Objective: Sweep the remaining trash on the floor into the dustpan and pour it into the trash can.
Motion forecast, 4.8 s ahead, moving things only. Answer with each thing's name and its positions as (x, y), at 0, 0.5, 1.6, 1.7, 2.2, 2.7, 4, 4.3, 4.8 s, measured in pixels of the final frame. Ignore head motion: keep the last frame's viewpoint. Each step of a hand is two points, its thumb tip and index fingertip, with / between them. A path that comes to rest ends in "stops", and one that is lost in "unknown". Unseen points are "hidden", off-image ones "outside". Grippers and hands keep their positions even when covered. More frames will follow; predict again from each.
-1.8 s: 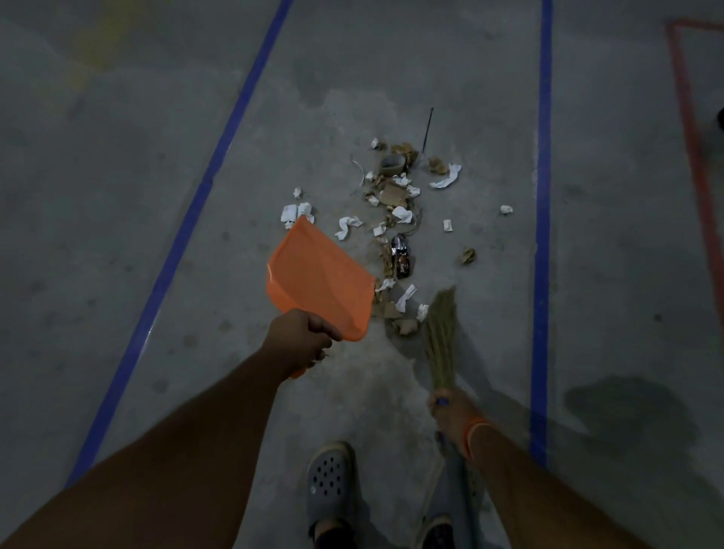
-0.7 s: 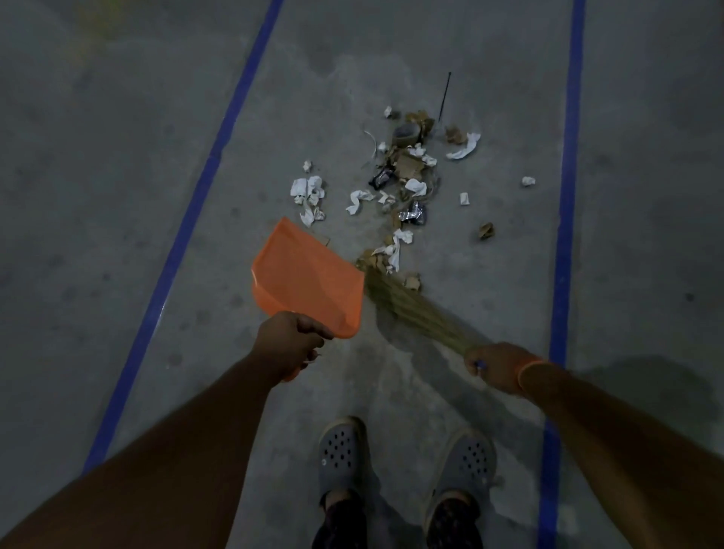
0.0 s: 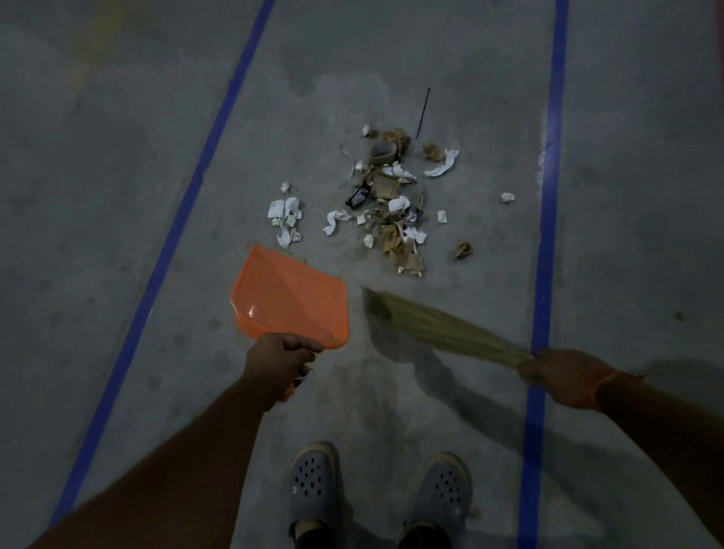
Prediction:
orange dustpan: (291, 299) (333, 280) (356, 262) (351, 262) (356, 258) (361, 254) (358, 256) (360, 257) (360, 264)
grass broom with metal handle: (492, 349) (503, 269) (469, 144) (468, 143) (467, 166) (475, 195) (432, 197) (436, 216) (463, 220)
cardboard tape roll: (384, 153) (384, 153) (384, 153) (384, 153) (384, 153) (366, 173) (358, 190) (350, 206) (338, 233)
dark snack wrapper: (359, 197) (359, 197) (359, 197) (359, 197) (359, 197) (355, 208) (337, 230) (320, 245) (319, 252)
left hand: (303, 356)/(315, 354) (346, 333)/(359, 331) (342, 302)/(349, 302) (336, 302)/(344, 303) (345, 297)/(355, 295) (350, 291)/(362, 288) (350, 292)/(359, 287) (350, 291)/(361, 287) (354, 300)/(366, 296)
right hand: (538, 384)/(534, 383) (548, 307)/(542, 311) (494, 169)/(491, 173) (495, 166)/(491, 170) (504, 181)/(496, 185) (515, 204)/(509, 210) (464, 209)/(462, 213) (471, 230)/(467, 231) (497, 238)/(496, 241)

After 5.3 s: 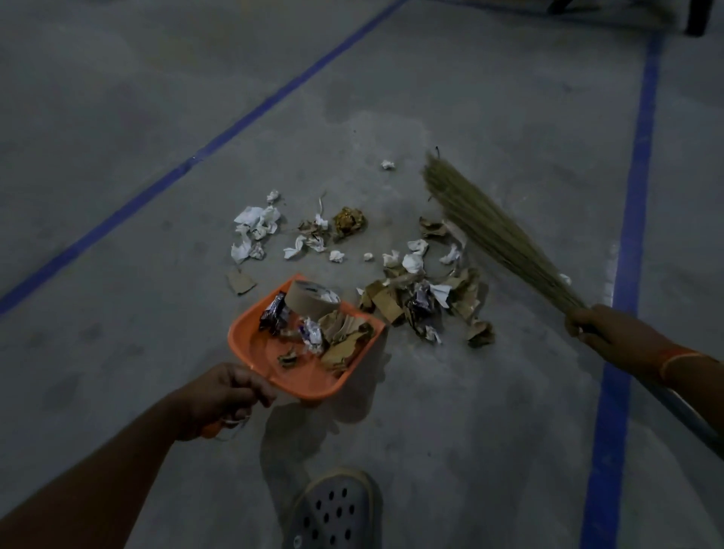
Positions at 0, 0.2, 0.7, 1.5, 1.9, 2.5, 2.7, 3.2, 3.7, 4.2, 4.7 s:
orange dustpan: (305, 340) (311, 353) (327, 338) (342, 323) (343, 307) (482, 136) (678, 10) outside outside outside outside
grass broom with metal handle: (549, 283) (547, 308) (457, 335) (484, 341) (462, 337) (631, 191) outside outside outside outside outside
cardboard tape roll: (312, 299) (315, 309) (330, 298) (332, 292) (330, 279) (436, 151) (561, 72) outside outside outside outside
dark snack wrapper: (274, 314) (278, 325) (298, 311) (307, 300) (308, 287) (409, 161) (525, 84) outside outside outside outside
crumpled brown paper wad: (347, 222) (347, 222) (310, 234) (300, 239) (300, 239) (300, 239) hidden hidden hidden hidden hidden
left hand: (250, 402)/(268, 403) (255, 418)/(272, 420) (283, 394)/(304, 394) (306, 376)/(326, 375) (319, 356)/(340, 350) (455, 193)/(483, 186) (639, 85)/(684, 71) outside outside outside outside
right hand: (587, 335)/(579, 337) (580, 356)/(572, 357) (506, 386)/(500, 388) (532, 394)/(529, 397) (506, 395)/(502, 399) (687, 269)/(685, 264) outside outside outside outside outside

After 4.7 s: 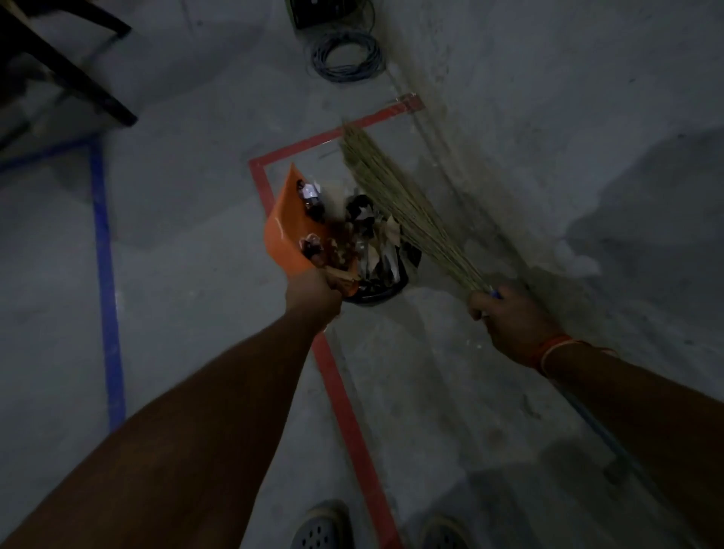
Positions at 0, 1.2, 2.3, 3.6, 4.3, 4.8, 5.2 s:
orange dustpan: (308, 232) (310, 214) (234, 244) (34, 227) (42, 236) (10, 258) (14, 240)
grass broom with metal handle: (456, 264) (465, 272) (412, 287) (204, 262) (206, 284) (188, 319) (194, 278)
left hand: (327, 298)/(344, 294) (332, 287)/(331, 295) (259, 321)/(278, 318) (45, 305)/(59, 296) (32, 303)/(44, 298) (6, 331)/(17, 327) (11, 315)/(24, 309)
right hand: (497, 330)/(481, 322) (506, 343)/(490, 338) (442, 343)/(429, 342) (199, 290)/(195, 290) (200, 287)/(189, 284) (189, 350)/(175, 342) (192, 302)/(178, 299)

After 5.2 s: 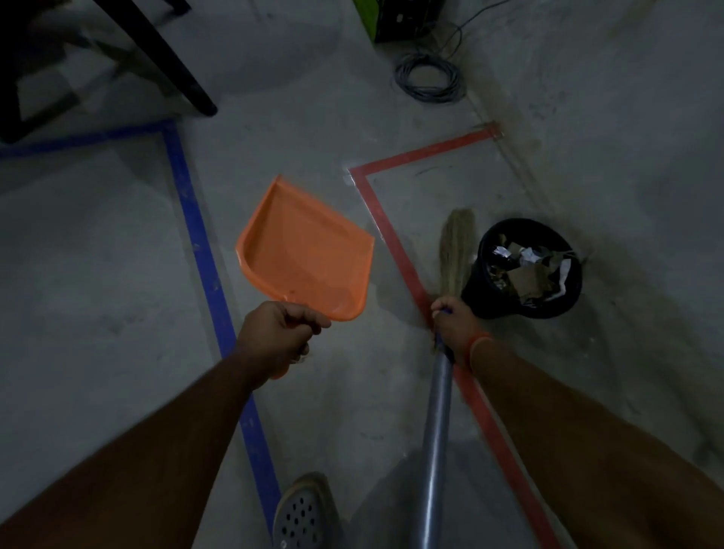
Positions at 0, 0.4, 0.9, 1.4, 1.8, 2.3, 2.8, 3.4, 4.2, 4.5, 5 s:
orange dustpan: (307, 251) (319, 247) (325, 249) (268, 355) outside outside hidden hidden hidden hidden outside
grass broom with metal handle: (449, 294) (439, 292) (424, 321) (393, 389) outside outside outside outside outside outside outside
left hand: (300, 332)/(324, 326) (301, 319)/(324, 315) (312, 324)/(336, 319) (284, 436)/(306, 427) outside outside outside unknown
right hand: (440, 318)/(433, 315) (424, 305)/(422, 300) (422, 350)/(416, 342) (406, 418)/(397, 414) outside outside outside outside outside outside outside

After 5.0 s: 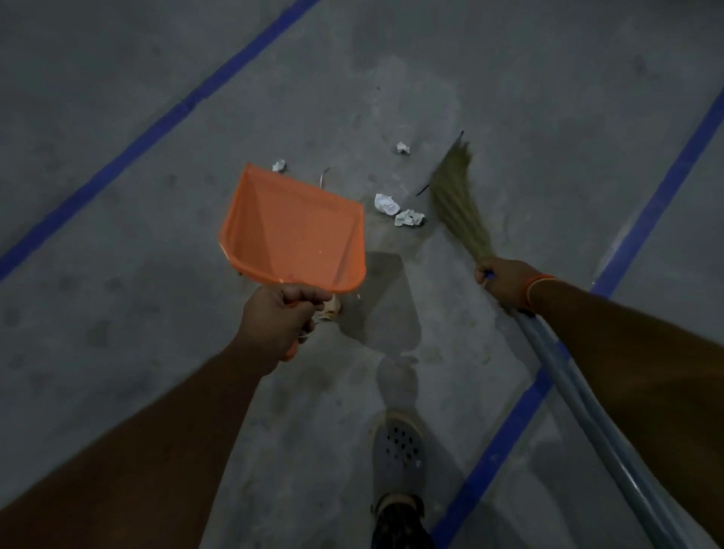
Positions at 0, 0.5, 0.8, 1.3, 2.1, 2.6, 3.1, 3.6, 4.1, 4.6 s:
orange dustpan: (295, 231) (297, 234) (263, 247) (234, 269) (95, 432) (48, 441) (120, 388) (43, 439) (6, 479) (92, 376)
grass broom with metal handle: (482, 251) (468, 292) (466, 244) (404, 282) (335, 456) (359, 415) (358, 373) (288, 410) (280, 388) (363, 321)
black cable tie: (443, 165) (342, 195) (342, 195) hidden hidden hidden hidden hidden hidden hidden
left hand: (302, 311)/(325, 302) (307, 317)/(330, 307) (276, 330)/(299, 318) (256, 345)/(275, 334) (125, 520)/(145, 515) (84, 532)/(107, 522) (145, 471)/(167, 459) (86, 522)/(103, 508) outside/(69, 546) (114, 451)/(135, 438)
right hand: (494, 283)/(479, 282) (490, 334)/(480, 334) (481, 280)/(470, 280) (434, 309)/(424, 314) (344, 503)/(330, 507) (373, 462)/(361, 461) (372, 410)/(360, 411) (311, 455)/(298, 459) (306, 424)/(296, 426) (391, 364)/(380, 366)

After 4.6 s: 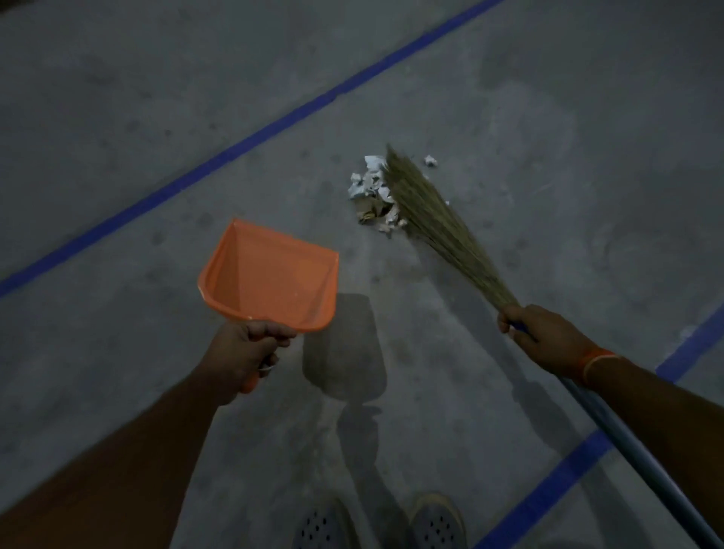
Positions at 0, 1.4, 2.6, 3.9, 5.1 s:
orange dustpan: (270, 277) (368, 251) (368, 259) (319, 263) (333, 241)
grass broom with metal handle: (496, 291) (489, 247) (489, 276) (454, 217) (436, 247)
crumpled brown paper wad: hidden (412, 198) (354, 241) (301, 255) (311, 238)
crumpled white paper: (374, 165) (374, 165) (349, 192) (350, 173) (341, 206)
left hand: (271, 344)/(290, 338) (339, 289)/(354, 289) (347, 296)/(363, 294) (304, 307)/(318, 302) (320, 282)/(338, 274)
right hand: (515, 335)/(506, 334) (508, 277)/(502, 277) (518, 313)/(507, 309) (477, 248)/(471, 250) (462, 277)/(467, 282)

